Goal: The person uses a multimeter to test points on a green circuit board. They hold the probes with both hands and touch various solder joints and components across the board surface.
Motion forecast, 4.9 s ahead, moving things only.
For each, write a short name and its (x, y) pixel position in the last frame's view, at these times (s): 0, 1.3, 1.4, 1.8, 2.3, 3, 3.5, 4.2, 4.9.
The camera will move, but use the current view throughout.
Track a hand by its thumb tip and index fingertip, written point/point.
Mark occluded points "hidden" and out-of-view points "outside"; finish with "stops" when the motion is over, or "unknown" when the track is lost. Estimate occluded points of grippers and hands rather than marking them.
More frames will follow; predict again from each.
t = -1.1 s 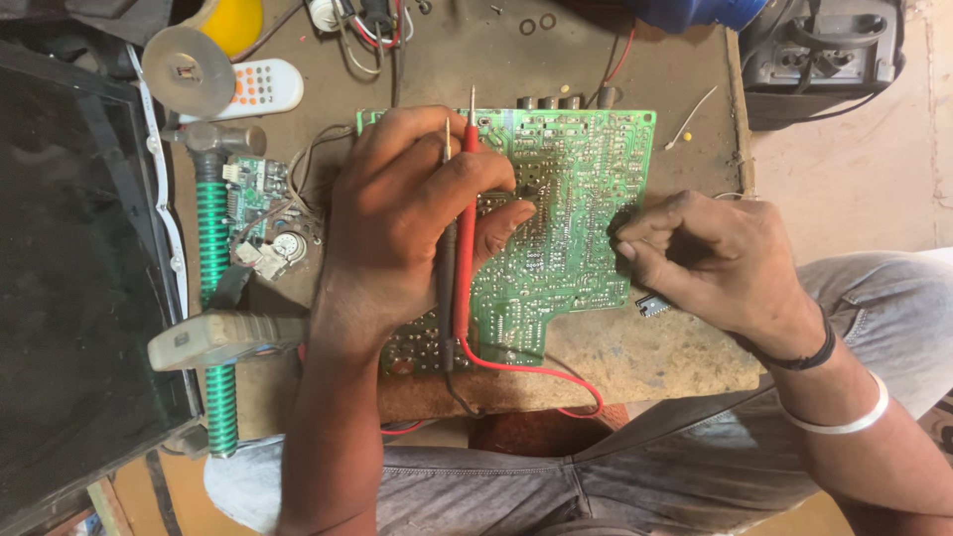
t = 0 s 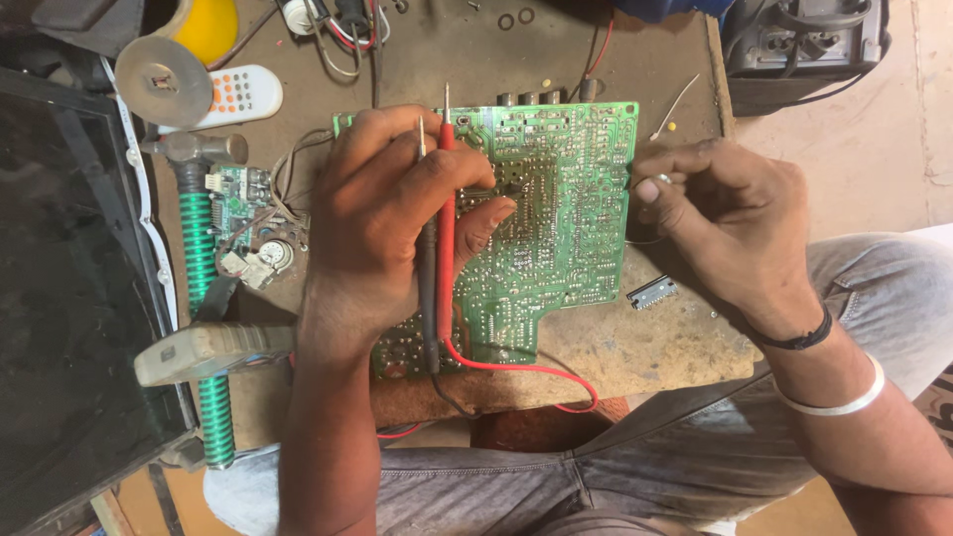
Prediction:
red and black multimeter probes: (438, 243) (440, 244) (440, 243) (433, 249) (436, 249) (435, 250) (437, 253) (430, 264) (433, 263)
small piece of solder wire: (661, 180) (644, 224) (648, 215) (642, 217) (650, 224) (648, 226) hidden hidden (656, 200)
right hand: (641, 187)/(645, 174) (635, 228)/(652, 228) (641, 215)/(657, 218) (634, 219)/(654, 219) (629, 227)/(649, 228) (630, 231)/(647, 229) (660, 188)/(671, 183) (637, 214)/(653, 208) (646, 210)/(655, 206)

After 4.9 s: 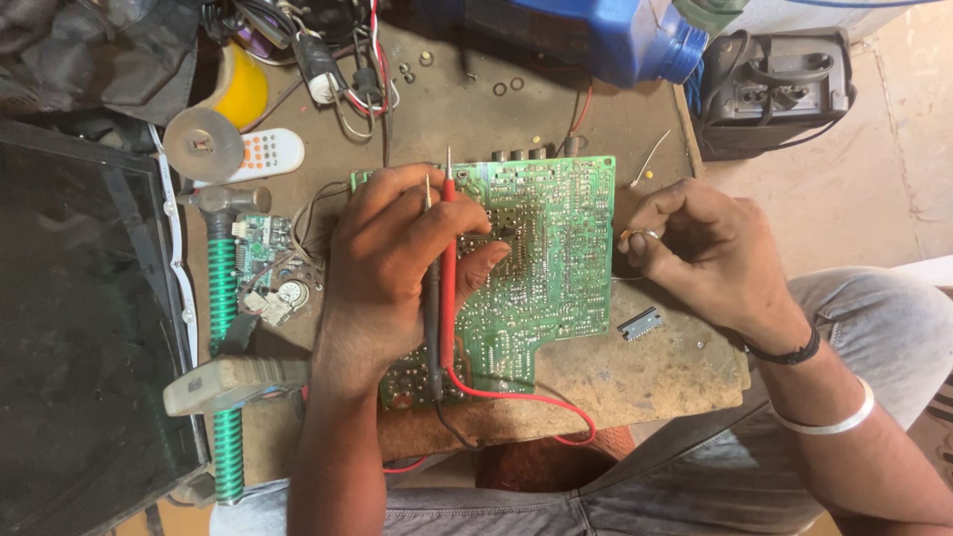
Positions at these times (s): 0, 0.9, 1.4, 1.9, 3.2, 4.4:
red and black multimeter probes: (441, 292) (440, 289) (441, 294) (440, 294) (334, 403) (377, 409)
small piece of solder wire: (643, 234) (646, 224) hidden hidden (638, 255) (656, 249)
large green circuit board: (482, 280) (482, 280) (482, 280) (482, 280) (478, 322) (472, 297)
left hand: (506, 245)/(474, 222) (501, 244)/(476, 222) (502, 249)/(474, 227) (504, 248)/(473, 225) (373, 331)/(312, 283) (344, 357)/(359, 322)
right hand: (635, 243)/(643, 239) (634, 236)/(643, 221) (607, 273)/(618, 267) (608, 279)/(622, 276) (638, 263)/(645, 248) (624, 317)/(630, 267)

